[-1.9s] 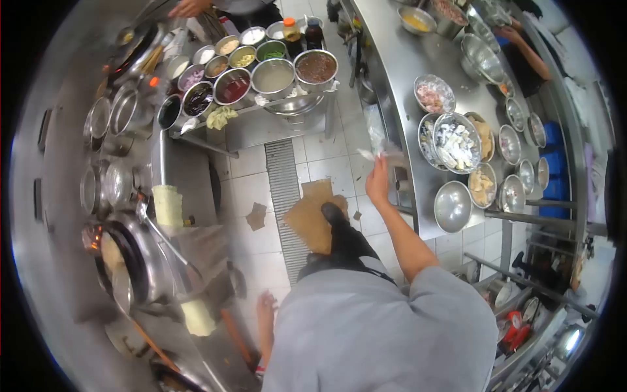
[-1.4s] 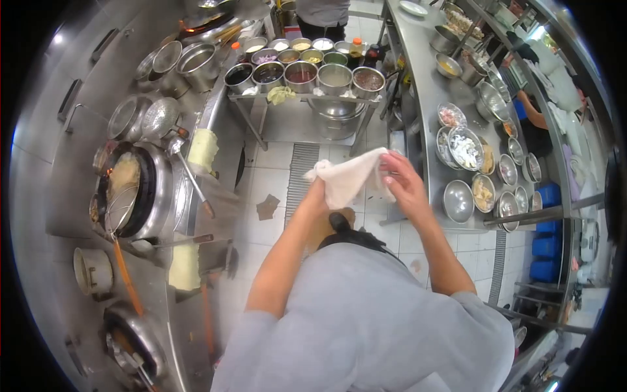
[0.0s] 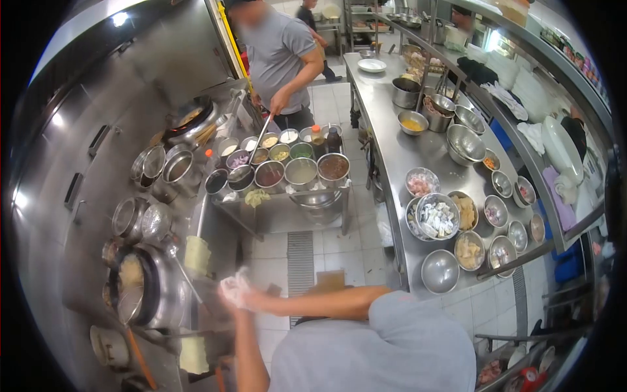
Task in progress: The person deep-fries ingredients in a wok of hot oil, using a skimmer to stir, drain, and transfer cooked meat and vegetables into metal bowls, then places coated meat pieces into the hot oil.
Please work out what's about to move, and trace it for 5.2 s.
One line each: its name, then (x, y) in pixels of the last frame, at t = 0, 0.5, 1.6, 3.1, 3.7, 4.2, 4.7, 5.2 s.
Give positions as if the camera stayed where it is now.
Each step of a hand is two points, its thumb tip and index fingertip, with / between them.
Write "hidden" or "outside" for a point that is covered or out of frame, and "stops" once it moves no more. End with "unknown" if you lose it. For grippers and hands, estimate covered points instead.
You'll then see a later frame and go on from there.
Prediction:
white cloth: (235, 288) (335, 260) hidden hidden hidden hidden hidden hidden
wire skimmer with wooden handle: (130, 304) (130, 304) (128, 306) (114, 286) (114, 301) (121, 302) (113, 301) (112, 300)
long steel ladle: (171, 248) (171, 248) (170, 253) (130, 267) (132, 288) (106, 275) (110, 282) (114, 293)
left hand: (223, 284)/(228, 279) (276, 308)/(272, 301) (147, 374)/(134, 367) (118, 357)/(115, 347) (124, 347)/(126, 347) (123, 349)/(127, 347) (127, 358)/(129, 351) (129, 359)/(130, 352)
right hand: (238, 293)/(235, 284) (338, 265)/(338, 259) (187, 300)/(192, 300) (151, 303)/(148, 295) (130, 331)/(132, 334) (139, 325)/(135, 313) (148, 327)/(143, 312) (154, 325)/(145, 313)

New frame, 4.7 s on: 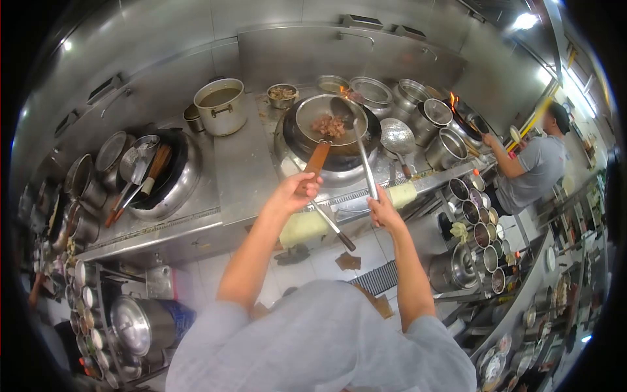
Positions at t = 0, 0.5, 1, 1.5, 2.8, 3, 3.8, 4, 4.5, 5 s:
long steel ladle: (341, 108) (325, 114) (338, 105) (346, 114) (335, 121) (338, 121) (343, 118) (331, 124) (318, 120) (379, 121)
fried meat pieces: (329, 126) (330, 126) (335, 123) (342, 128) (329, 132) (328, 133) (323, 132) (320, 132) (325, 134) (338, 130)
left hand: (312, 174)/(318, 172) (314, 178)/(318, 174) (315, 176)/(318, 173) (317, 182)/(322, 178) (329, 170)/(332, 172) (329, 162)/(333, 164) (324, 159)/(330, 161) (327, 161)/(331, 164) (329, 164)/(333, 167) (320, 160)/(333, 168)
right hand: (368, 194)/(374, 179) (362, 196)/(367, 180) (368, 192)/(375, 175) (368, 194)/(377, 177) (364, 179)/(368, 165) (372, 178)/(377, 159) (356, 163)/(356, 160) (358, 157)/(358, 160) (354, 176)/(358, 159) (372, 201)/(386, 186)

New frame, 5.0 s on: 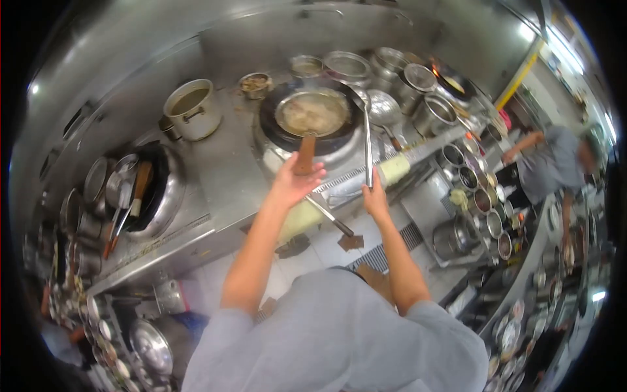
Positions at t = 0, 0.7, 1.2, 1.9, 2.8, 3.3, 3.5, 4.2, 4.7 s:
long steel ladle: (359, 96) (380, 145) stops
plain steel bowl: hidden (479, 360) (479, 360) (479, 360) (430, 266) (464, 163) (464, 135) (441, 177) (403, 130)
fried meat pieces: (312, 116) hidden hidden hidden hidden hidden hidden (333, 103) (306, 108)
left hand: (298, 153)/(314, 158) (313, 245)/(314, 241) (347, 277)/(348, 270) (359, 286)/(356, 284) (316, 290)/(315, 284) (244, 320)/(240, 316) (252, 323)/(251, 326) (299, 140)/(309, 148) (308, 169)/(311, 167)
right hand: (363, 185)/(375, 167) (374, 217)/(385, 204) (471, 346)/(473, 344) (499, 375)/(497, 379) (442, 271)/(438, 265) (462, 169)/(461, 162) (466, 145)/(472, 140) (447, 182)/(453, 179) (422, 136)/(420, 131)

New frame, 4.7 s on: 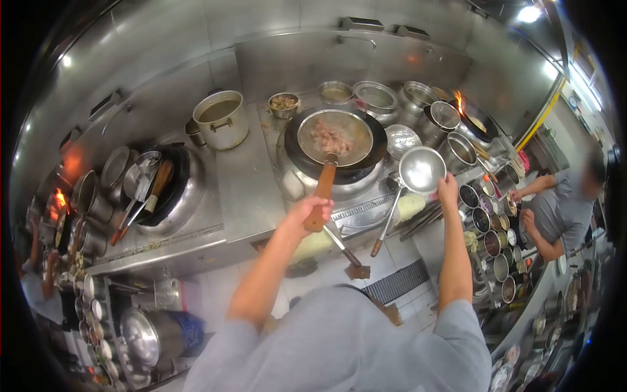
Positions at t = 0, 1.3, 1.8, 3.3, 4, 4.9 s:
wire skimmer with wooden handle: (335, 137) (339, 133) (338, 137) (360, 133) (342, 113) (339, 135)
plain steel bowl: (422, 170) (352, 126) (372, 126) hidden hidden hidden
fried meat pieces: (331, 139) (351, 121) (368, 126) hidden hidden hidden
left hand: (326, 199)/(329, 197) (351, 202)/(348, 190) (344, 199)/(344, 189) (424, 208)/(422, 202) (330, 172)/(331, 151) (311, 179)/(324, 162)
right hand: (439, 177)/(438, 172) (362, 130)/(368, 129) (383, 135)/(390, 137) (509, 381)/(512, 380) (514, 352)/(518, 350) (416, 256)/(417, 249)

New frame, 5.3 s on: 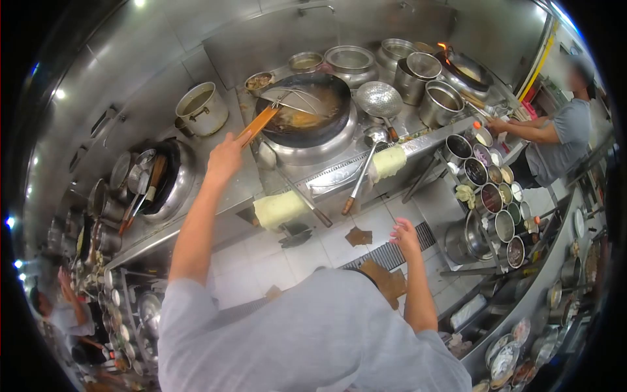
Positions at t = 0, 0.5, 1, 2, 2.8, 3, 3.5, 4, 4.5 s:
wire skimmer with wooden handle: (294, 100) (298, 121) (300, 131) (295, 88) (300, 97) (297, 108) (313, 108) (296, 79) (294, 110)
left hand: (235, 151)/(250, 130) (221, 186)/(236, 159) (202, 195)/(216, 166) (224, 154)/(234, 130) (237, 151)/(247, 128) (240, 167)/(247, 142) (254, 165)/(258, 139) (251, 132)/(255, 110) (227, 161)/(241, 142)
right hand: (395, 226)/(396, 218) (405, 235)/(404, 228) (404, 235)/(403, 228) (418, 246)/(420, 239) (423, 259)/(425, 253) (421, 254)/(423, 247) (426, 258)/(429, 250) (433, 267)/(436, 259) (387, 233)/(393, 217)

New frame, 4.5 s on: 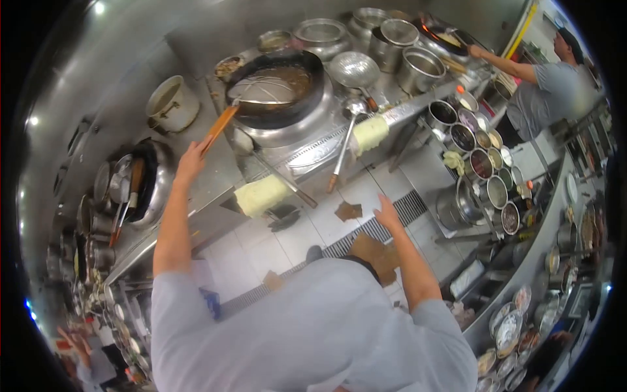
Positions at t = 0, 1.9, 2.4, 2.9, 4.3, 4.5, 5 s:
wire skimmer with wooden handle: (261, 91) (312, 103) (281, 96) (231, 97) (271, 103) stops
steel bowl for flour-coated pieces: (508, 331) (508, 331) (514, 324) (363, 111) (477, 289) (462, 346) (470, 349)

